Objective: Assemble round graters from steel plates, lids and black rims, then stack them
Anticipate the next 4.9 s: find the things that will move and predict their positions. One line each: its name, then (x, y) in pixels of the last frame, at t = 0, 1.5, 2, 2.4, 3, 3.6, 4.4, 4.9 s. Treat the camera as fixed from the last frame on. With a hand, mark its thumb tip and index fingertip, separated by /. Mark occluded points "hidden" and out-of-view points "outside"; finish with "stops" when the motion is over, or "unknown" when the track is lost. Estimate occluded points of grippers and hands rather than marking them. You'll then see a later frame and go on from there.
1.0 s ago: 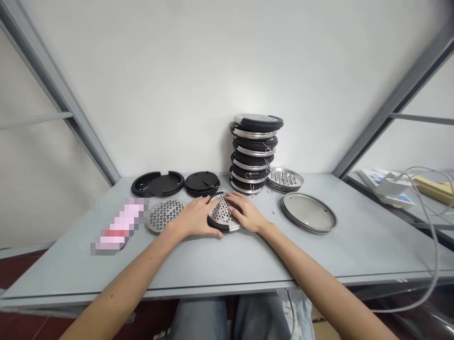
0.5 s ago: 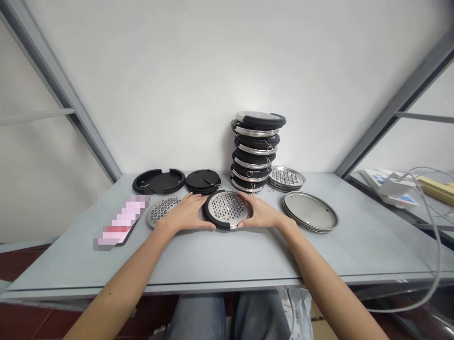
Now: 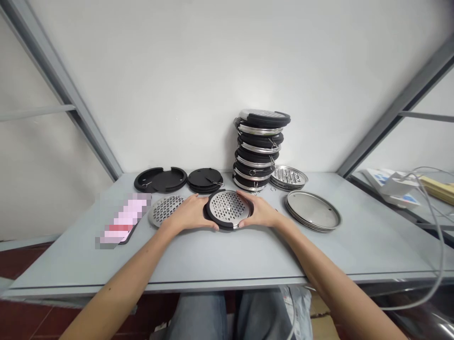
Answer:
round grater with black rim: (230, 209) (229, 205) (228, 200) (226, 194) (229, 198) (229, 194) (230, 198) (233, 195)
left hand: (219, 230)/(220, 198) (221, 223)/(219, 197) (221, 213)/(221, 198) (214, 201)/(216, 190) (220, 208)/(221, 191) (213, 204)/(215, 195) stops
right hand: (240, 227)/(236, 190) (241, 215)/(236, 190) (240, 207)/(237, 192) (245, 197)/(241, 186) (244, 200)/(243, 184) (247, 197)/(245, 185) (246, 201)/(244, 188) (249, 194)/(247, 186)

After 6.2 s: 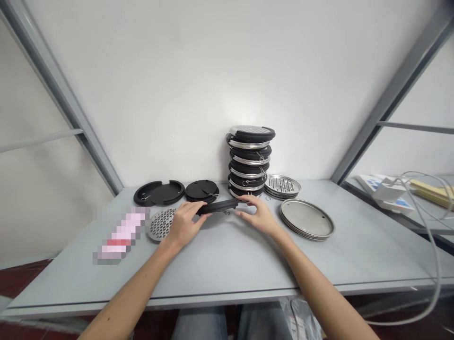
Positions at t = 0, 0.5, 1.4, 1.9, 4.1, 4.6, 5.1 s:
round grater with black rim: (218, 206) (220, 212) (229, 219) (240, 221) (263, 217) stops
left hand: (208, 213)/(208, 204) (214, 222)/(215, 214) (224, 236)/(228, 230) (222, 238)/(226, 221) unknown
right hand: (238, 211)/(237, 198) (231, 223)/(229, 208) (235, 228)/(232, 221) (241, 224)/(240, 219) (224, 222)/(221, 214) (223, 221)/(220, 214) (224, 224)/(224, 215)

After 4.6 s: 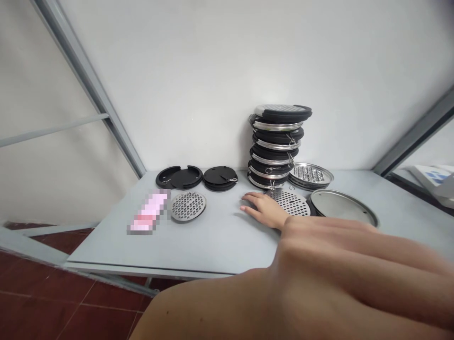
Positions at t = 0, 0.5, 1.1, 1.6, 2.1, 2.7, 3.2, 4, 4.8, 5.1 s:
round steel lid: (344, 209) (344, 209) (344, 209) (345, 209) (340, 206) (344, 200) (312, 182) (234, 208) (236, 210) (237, 210)
right hand: (243, 208)/(239, 200) (244, 210)/(243, 202) (314, 198)/(314, 195) (332, 211)/(327, 212) (330, 211)/(327, 211) (337, 207)/(331, 207) (318, 191)/(312, 188) (248, 199)/(245, 198) (279, 176)/(274, 186) (258, 195)/(256, 195)

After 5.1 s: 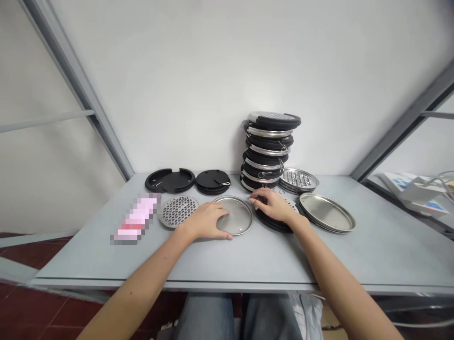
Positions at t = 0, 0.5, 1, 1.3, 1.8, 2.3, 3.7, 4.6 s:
perforated steel plate: (178, 211) (178, 211) (182, 207) (182, 204) (224, 206) (233, 203) (221, 195) (236, 207)
left hand: (232, 241)/(231, 216) (210, 200)/(205, 188) (201, 213)/(190, 190) (201, 208)/(191, 187) (236, 227)/(238, 198) (237, 232)/(232, 186) (225, 213)/(216, 181) (230, 231)/(227, 192)
right hand: (251, 200)/(249, 199) (250, 202)/(249, 202) (247, 205)/(246, 205) (247, 206)/(245, 207) (241, 202)/(236, 207) (247, 195)/(245, 199) (251, 195)/(244, 186) (250, 196)/(247, 190)

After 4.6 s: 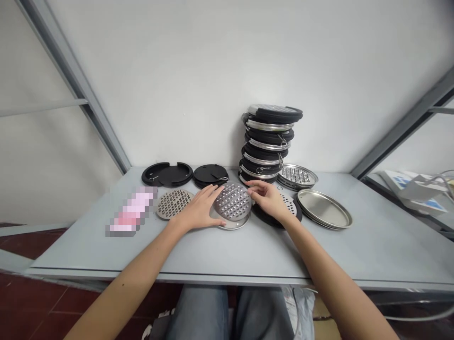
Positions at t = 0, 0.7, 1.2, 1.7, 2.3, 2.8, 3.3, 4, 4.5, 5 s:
perforated steel plate: (233, 201) (228, 206) stops
left hand: (226, 225)/(225, 187) (224, 232)/(222, 191) (225, 231)/(226, 196) (225, 232)/(227, 197) (225, 232)/(225, 195) (225, 232)/(223, 195) (225, 231)/(223, 195) (224, 228)/(220, 191) (226, 229)/(224, 193) (226, 228)/(224, 192)
right hand: (248, 191)/(245, 185) (243, 199)/(238, 197) (243, 205)/(236, 199) (236, 215)/(233, 207) (236, 218)/(235, 217) (237, 215)/(236, 215) (238, 211)/(236, 210) (235, 215)/(236, 214) (236, 214)/(236, 213) (236, 211)/(236, 210)

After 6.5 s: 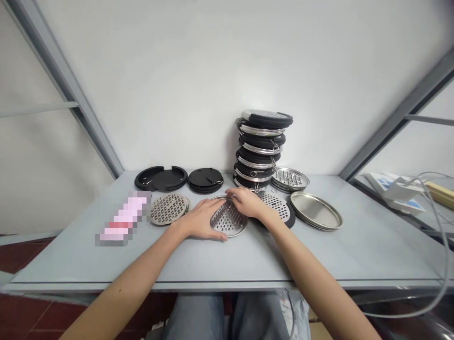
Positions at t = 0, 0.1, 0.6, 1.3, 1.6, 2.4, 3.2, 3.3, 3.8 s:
left hand: (227, 243)/(229, 201) (227, 243)/(228, 200) (228, 242)/(226, 196) (224, 244)/(222, 191) (224, 244)/(223, 192) (225, 243)/(225, 196) (224, 240)/(217, 188) stops
right hand: (234, 198)/(225, 195) (233, 197)/(223, 194) (232, 202)/(225, 201) (225, 210)/(222, 200) (225, 211)/(222, 203) (225, 206)/(222, 206) (233, 201)/(229, 199) (232, 202)/(229, 200) (231, 204)/(227, 202)

